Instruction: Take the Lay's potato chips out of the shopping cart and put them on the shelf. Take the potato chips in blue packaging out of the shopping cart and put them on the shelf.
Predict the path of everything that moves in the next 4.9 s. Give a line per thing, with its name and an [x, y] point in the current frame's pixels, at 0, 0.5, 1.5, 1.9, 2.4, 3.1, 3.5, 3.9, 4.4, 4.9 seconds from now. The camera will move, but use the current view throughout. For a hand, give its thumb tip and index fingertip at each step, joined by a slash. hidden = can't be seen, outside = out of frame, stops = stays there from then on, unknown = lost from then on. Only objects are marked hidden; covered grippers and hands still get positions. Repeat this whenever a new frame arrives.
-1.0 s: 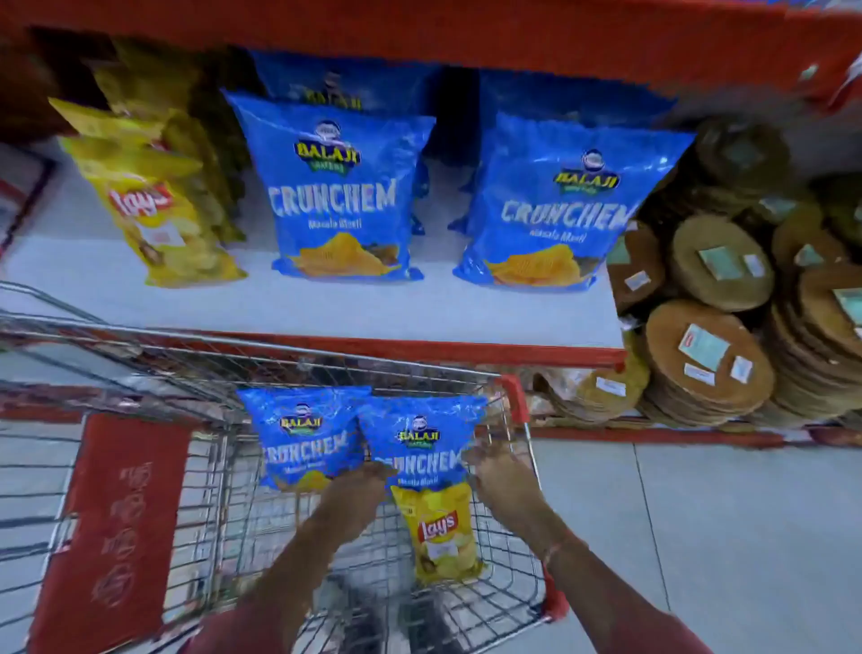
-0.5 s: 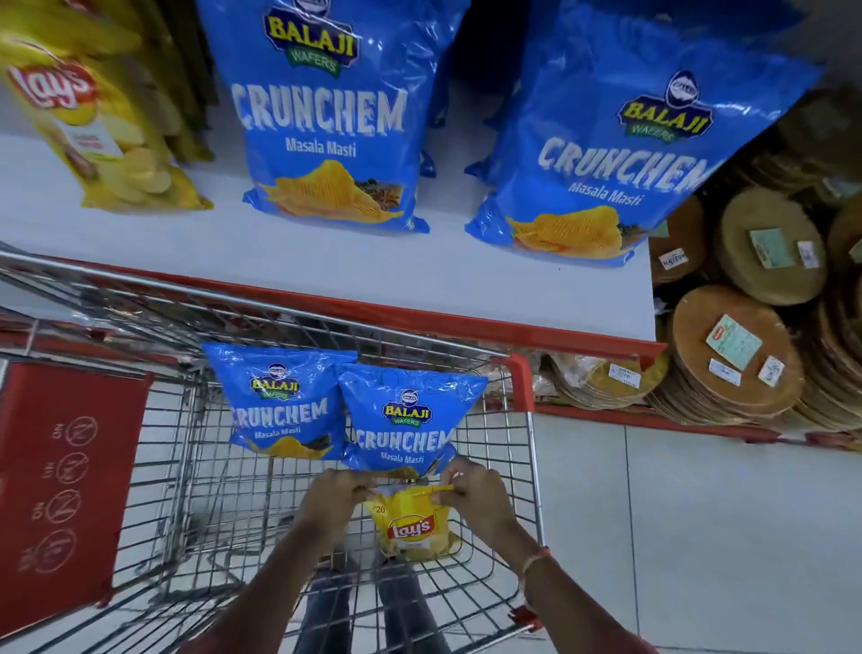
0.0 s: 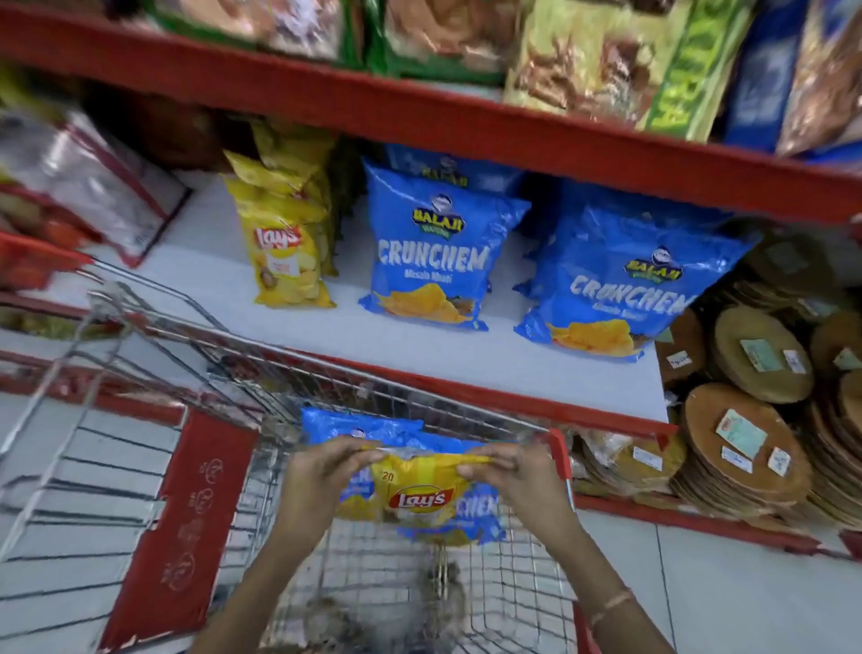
yellow Lay's chips bag: [420, 491] [283, 290] [297, 288] stops
blue Balaji Crunchem chips bag: [353, 438] [353, 438] [353, 438] [346, 472] [328, 437] [451, 307] [452, 315] stops
blue Balaji Crunchem chips bag: [469, 506] [469, 506] [469, 506] [469, 506] [469, 506] [469, 506] [469, 506] [469, 506] [450, 496] [535, 425]
left hand: [376, 461]/[386, 461] [227, 241]/[230, 240] [290, 423]/[282, 413] [297, 431]/[294, 429] [254, 425]/[249, 415] [359, 236]/[357, 227] [379, 364]/[375, 349] [408, 445]/[403, 430] [394, 469]/[397, 452] [451, 376]/[451, 363]
right hand: [464, 477]/[465, 467] [328, 255]/[336, 247] [400, 427]/[415, 416] [394, 439]/[418, 422] [410, 428]/[402, 426] [573, 246]/[576, 241] [534, 370]/[542, 364] [513, 459]/[521, 463] [509, 469]/[516, 472] [643, 393]/[647, 388]

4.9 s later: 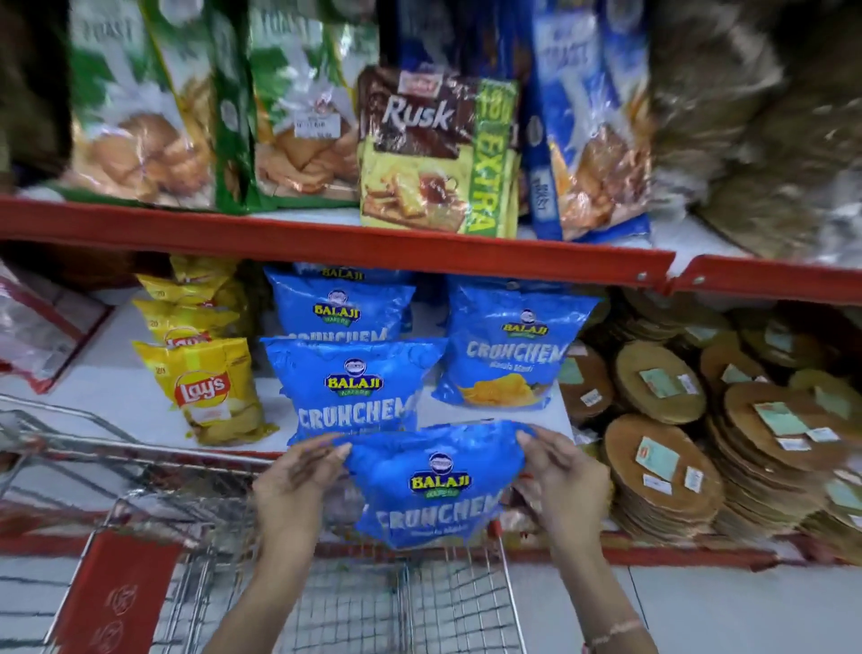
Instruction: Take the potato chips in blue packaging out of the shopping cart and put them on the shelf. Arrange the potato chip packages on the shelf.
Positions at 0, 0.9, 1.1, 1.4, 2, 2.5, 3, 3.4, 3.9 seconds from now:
yellow Lay's chips bag: [207, 391] [207, 391] [207, 391] [203, 392] [172, 397] [165, 390] stops
blue Balaji Crunchem chips bag: [353, 390] [368, 398] [317, 393] [317, 393] [317, 393] [310, 399] [307, 400] [312, 395] [312, 395]
blue Balaji Crunchem chips bag: [436, 485] [557, 399] [533, 398] [533, 398] [533, 398] [533, 398] [545, 401] [527, 402] [499, 402]
left hand: [345, 452]/[339, 441] [401, 337]/[400, 319] [236, 338]/[232, 317] [89, 386]/[119, 366] [171, 347]/[172, 317] [255, 333]/[258, 329] [328, 333]/[321, 304] [466, 340]/[482, 316] [449, 330]/[456, 320]
right hand: [518, 439]/[519, 434] [488, 327]/[509, 297] [318, 319]/[326, 301] [229, 371]/[233, 375] [218, 355]/[266, 321] [376, 356]/[382, 355] [405, 344]/[438, 311] [589, 396]/[590, 362] [560, 363]/[556, 340]

